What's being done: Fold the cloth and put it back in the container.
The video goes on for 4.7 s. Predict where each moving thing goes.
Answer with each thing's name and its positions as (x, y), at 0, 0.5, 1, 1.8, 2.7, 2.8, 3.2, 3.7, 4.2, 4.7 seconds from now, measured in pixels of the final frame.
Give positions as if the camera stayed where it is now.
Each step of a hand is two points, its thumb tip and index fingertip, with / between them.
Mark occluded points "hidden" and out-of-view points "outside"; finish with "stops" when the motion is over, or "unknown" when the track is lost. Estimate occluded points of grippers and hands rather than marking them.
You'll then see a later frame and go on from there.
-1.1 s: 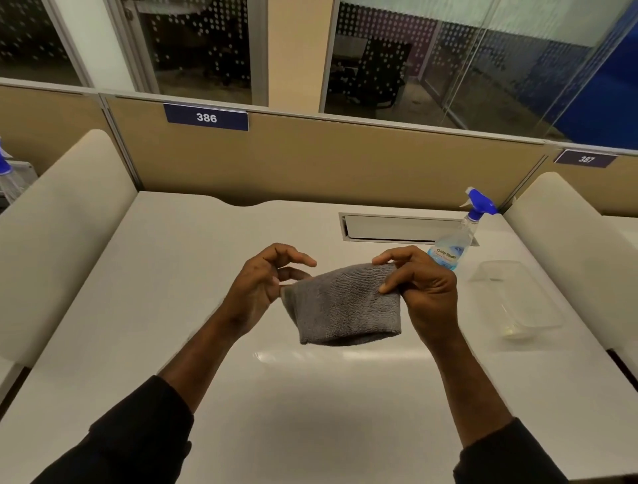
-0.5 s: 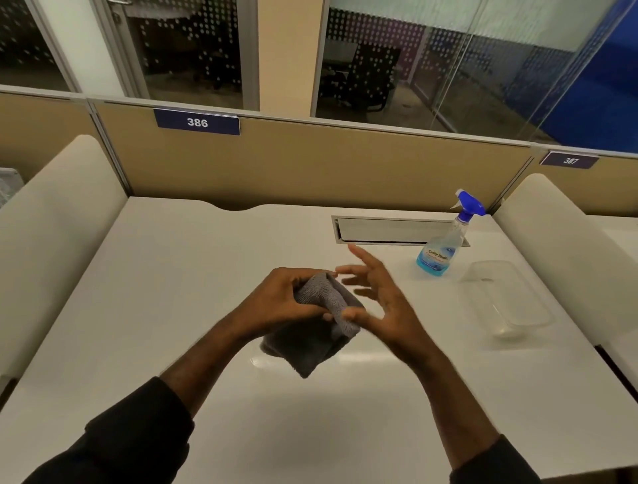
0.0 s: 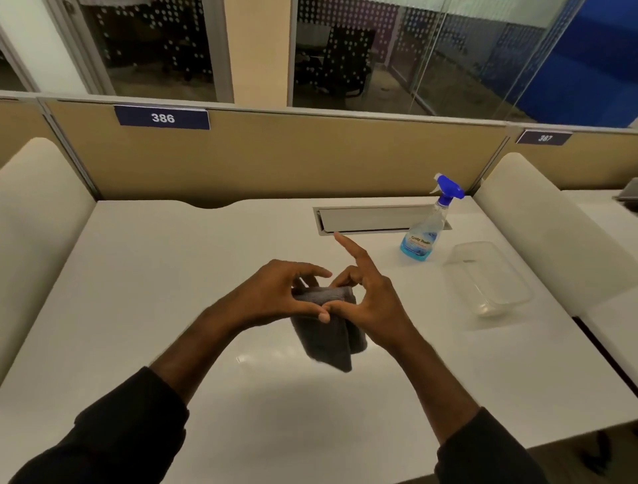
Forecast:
grey cloth: (330, 327) (440, 289) (525, 254) (513, 270) (500, 282) (505, 278) (522, 268) stops
spray bottle with blue trigger: (429, 225) (429, 225) (429, 225) (429, 225) (429, 225) (429, 225) (431, 221) (454, 199) (500, 228) (487, 239)
left hand: (330, 312)/(330, 272) (407, 279)/(401, 269) (467, 252)/(460, 253) (473, 276)/(453, 262) (475, 273)/(454, 261) (474, 272)/(454, 261) (478, 270)/(457, 264) (475, 269)/(454, 261) (480, 272)/(458, 262) (480, 272)/(459, 261)
right hand: (321, 299)/(342, 234) (439, 282)/(405, 281) (507, 271)/(494, 258) (509, 277)/(504, 271) (492, 283)/(490, 270) (492, 273)/(488, 261) (445, 202)/(449, 191) (476, 175)/(481, 167) (512, 203)/(515, 190) (504, 218)/(510, 204)

